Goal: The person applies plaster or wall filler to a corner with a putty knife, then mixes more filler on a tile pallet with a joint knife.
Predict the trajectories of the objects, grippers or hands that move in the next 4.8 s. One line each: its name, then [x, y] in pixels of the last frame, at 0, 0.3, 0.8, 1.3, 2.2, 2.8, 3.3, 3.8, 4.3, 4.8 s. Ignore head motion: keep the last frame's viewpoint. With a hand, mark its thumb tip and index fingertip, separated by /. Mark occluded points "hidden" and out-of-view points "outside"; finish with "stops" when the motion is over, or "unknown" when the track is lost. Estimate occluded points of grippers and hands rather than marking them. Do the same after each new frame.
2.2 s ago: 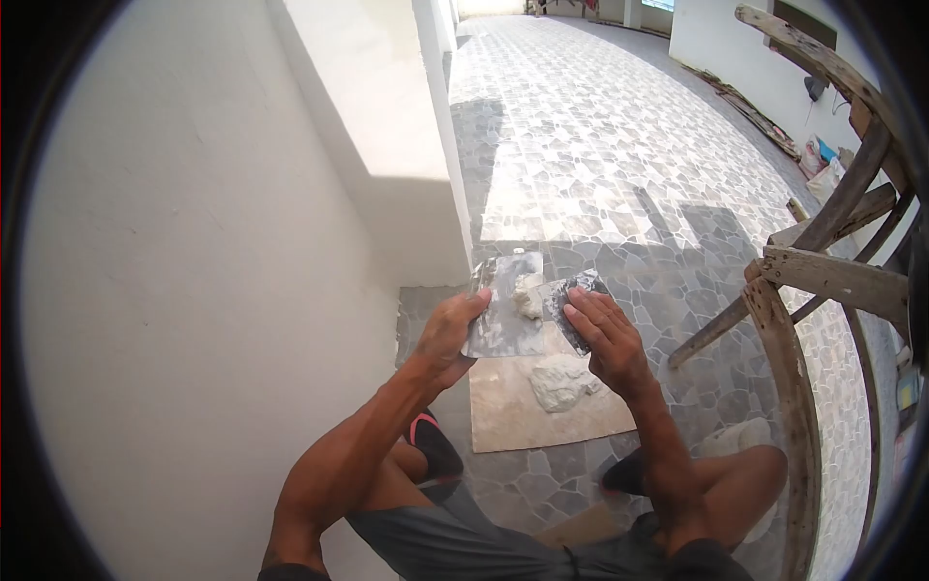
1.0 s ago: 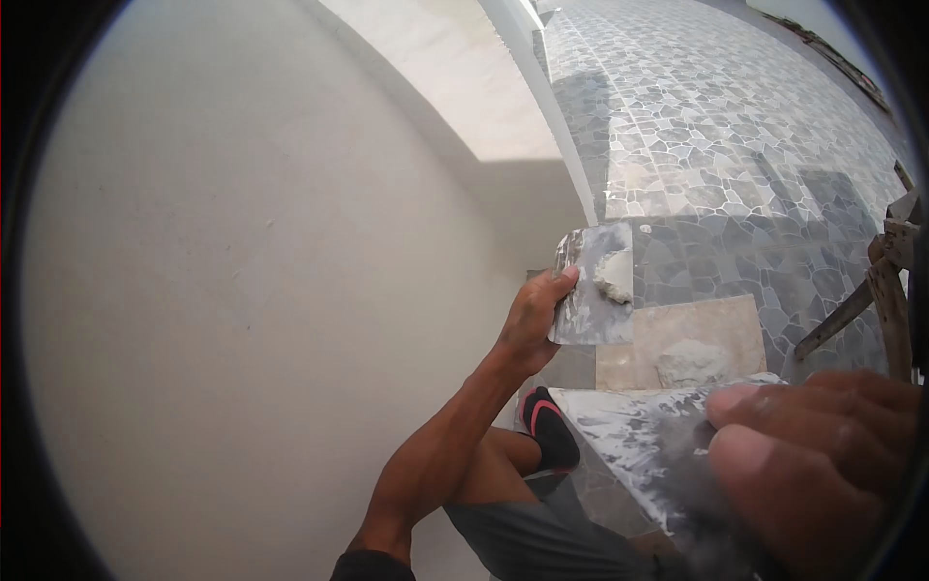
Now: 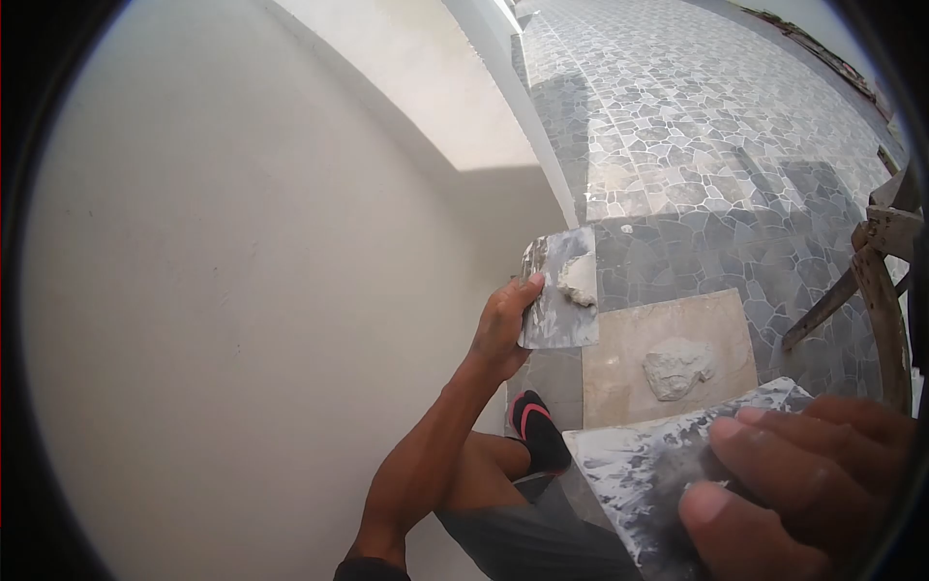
light steel putty scraper blade: [559, 289] [562, 290] [561, 290] [562, 289] [561, 289] [562, 289] [563, 290] [560, 291] [567, 297] [578, 303]
dark steel putty scraper blade: [668, 472] [733, 446] [730, 298] [705, 336] [701, 359] [703, 360] [700, 362] [707, 361] [711, 377] [706, 376]
left hand: [538, 279]/[559, 283] [537, 274]/[558, 280] [538, 273]/[559, 281] [542, 275]/[560, 283] [541, 278]/[556, 286] [540, 279]/[558, 284] [543, 279]/[558, 287] [541, 281]/[557, 288] [548, 279]/[564, 284] [563, 280]/[574, 297]
right hand: [761, 463]/[768, 402] [766, 457]/[773, 403] [751, 299]/[741, 273] [720, 331]/[713, 317] [712, 356]/[708, 340] [712, 357]/[708, 342] [712, 359]/[708, 343] [714, 358]/[712, 347] [716, 374]/[714, 369] [708, 383]/[709, 373]

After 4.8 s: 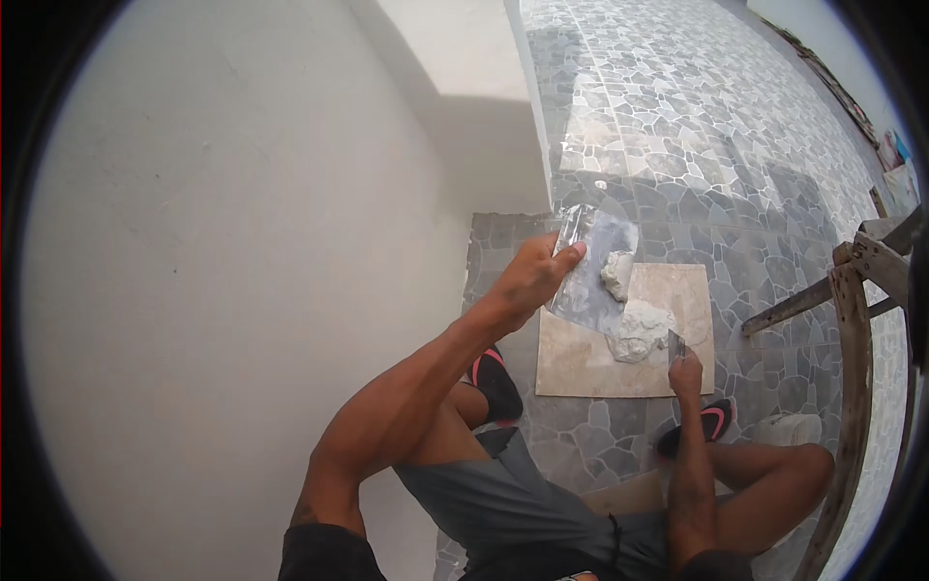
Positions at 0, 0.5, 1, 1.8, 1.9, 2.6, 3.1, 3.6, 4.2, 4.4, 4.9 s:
light steel putty scraper blade: [594, 270] [600, 276] [601, 277] [601, 278] [601, 278] [586, 264] [513, 222] [519, 250] [502, 307] [515, 332] [514, 330]
dark steel putty scraper blade: [676, 350] [666, 351] [662, 351] [661, 349] [662, 350] [669, 304] [557, 237] [546, 258] [510, 221] [489, 209] [478, 203]
left hand: [582, 244]/[588, 262] [593, 249]/[597, 265] [592, 251]/[600, 263] [592, 253]/[596, 265] [592, 253]/[596, 265] [574, 242]/[581, 250] [496, 199]/[510, 211] [506, 238]/[516, 247] [487, 303]/[494, 308] [502, 329]/[509, 332] [501, 328]/[509, 333]
right hand: [678, 357]/[678, 347] [670, 362]/[670, 350] [667, 362]/[666, 352] [666, 362]/[666, 349] [666, 362]/[666, 348] [674, 321]/[672, 303] [588, 256]/[561, 231] [574, 270]/[549, 256] [513, 219]/[513, 220] [494, 213]/[494, 209] [481, 208]/[482, 201]

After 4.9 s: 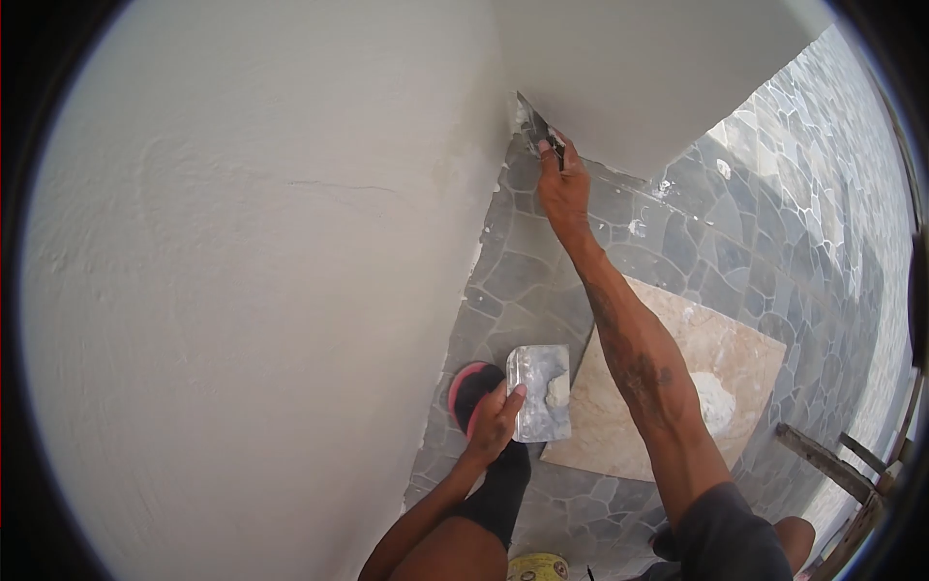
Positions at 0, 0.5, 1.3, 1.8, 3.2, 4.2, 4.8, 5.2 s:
light steel putty scraper blade: [540, 392] [517, 363] [572, 330] [555, 316] [539, 405] stops
dark steel putty scraper blade: [539, 129] [575, 156] [666, 332] [614, 368] [527, 127] [517, 125] [509, 128] [503, 137]
left hand: [520, 387]/[529, 389] [487, 360]/[501, 358] [536, 323]/[553, 309] [532, 323]/[547, 303] [519, 400]/[528, 395] stops
right hand: [544, 144]/[547, 127] [589, 173]/[588, 159] [670, 360]/[673, 337] [649, 398]/[618, 375] [533, 145]/[536, 128] [520, 150]/[518, 122] [513, 161]/[514, 122] [504, 171]/[511, 125]

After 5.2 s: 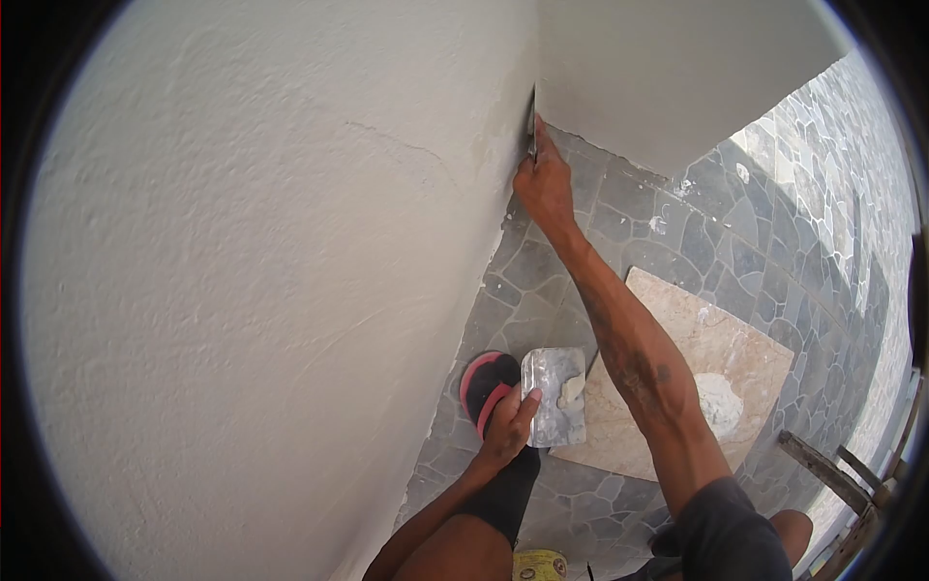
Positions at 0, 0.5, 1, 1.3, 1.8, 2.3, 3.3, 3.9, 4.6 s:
dark steel putty scraper blade: [533, 122] [518, 156] [549, 192] [559, 118] [548, 113] [535, 127] [546, 106] [525, 129] [547, 106]
right hand: [532, 157]/[541, 111] [517, 192]/[527, 143] [548, 220]/[546, 179] [564, 147]/[561, 118] [548, 143]/[549, 109] [536, 159]/[538, 117] [549, 138]/[548, 108] [522, 163]/[532, 120] [548, 143]/[549, 109]

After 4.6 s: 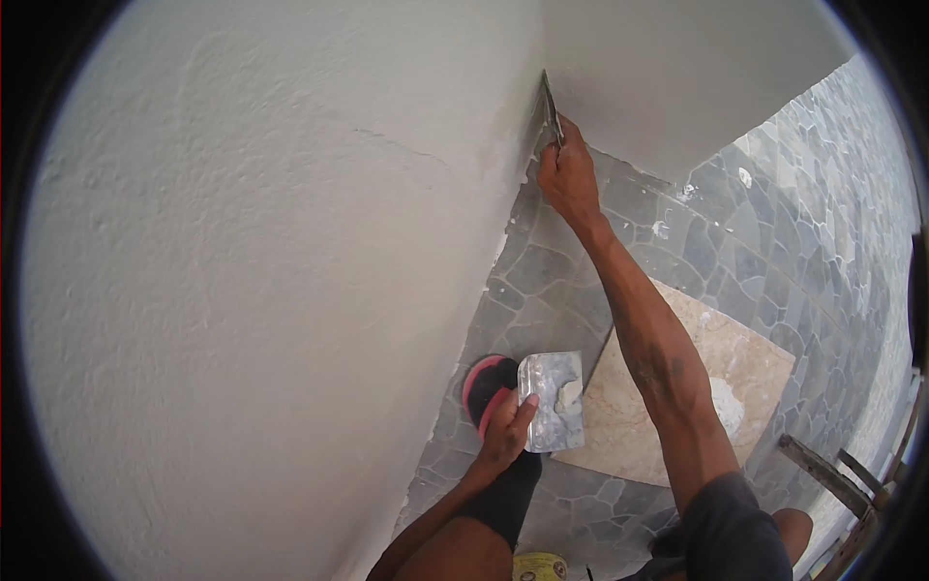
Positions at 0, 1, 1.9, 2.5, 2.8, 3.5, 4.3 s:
dark steel putty scraper blade: [552, 110] [559, 105] [523, 180] [549, 118] [541, 125] [549, 93] [511, 167]
right hand: [552, 147]/[553, 114] [559, 140]/[559, 105] [530, 220]/[525, 171] [551, 151]/[552, 116] [542, 159]/[544, 120] [551, 127]/[553, 95] [513, 222]/[522, 168]

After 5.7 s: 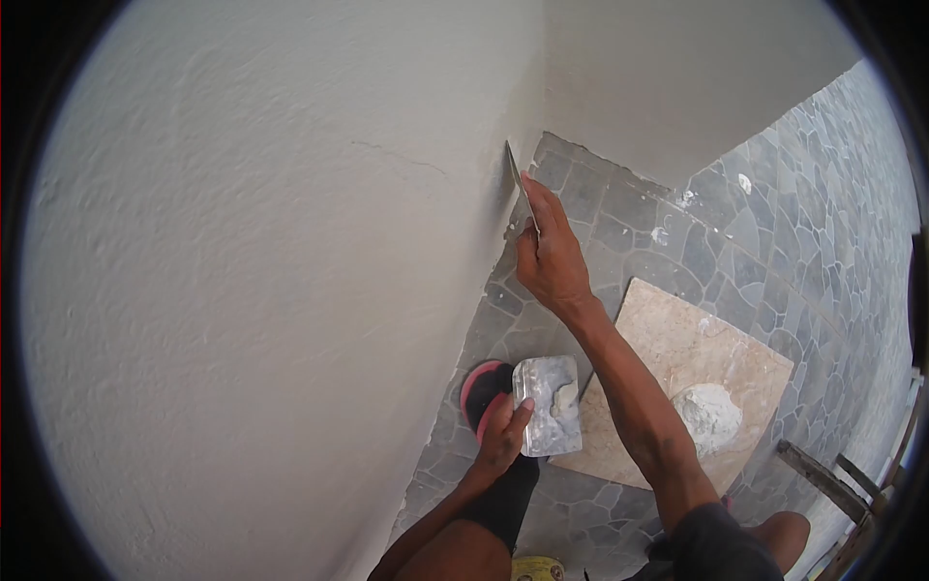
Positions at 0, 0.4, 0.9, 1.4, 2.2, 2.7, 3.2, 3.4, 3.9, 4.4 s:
light steel putty scraper blade: [547, 407] [545, 404] [544, 328] [570, 301] [531, 361] [546, 404] stops
dark steel putty scraper blade: [520, 186] [574, 123] [668, 289] [606, 345] [603, 261] [568, 114] [553, 114] [548, 114] [536, 130] [509, 191]
left hand: [529, 402]/[536, 392] [526, 399]/[535, 389] [518, 331]/[527, 338] [558, 347]/[553, 322] [515, 372]/[517, 370] [521, 398]/[524, 412] stops
right hand: [532, 229]/[528, 170] [575, 159]/[575, 137] [675, 311]/[667, 293] [615, 354]/[605, 336] [625, 267]/[614, 243] [577, 139]/[575, 121] [559, 148]/[558, 119] [552, 152]/[552, 115] [534, 168]/[543, 123] [514, 227]/[520, 178]

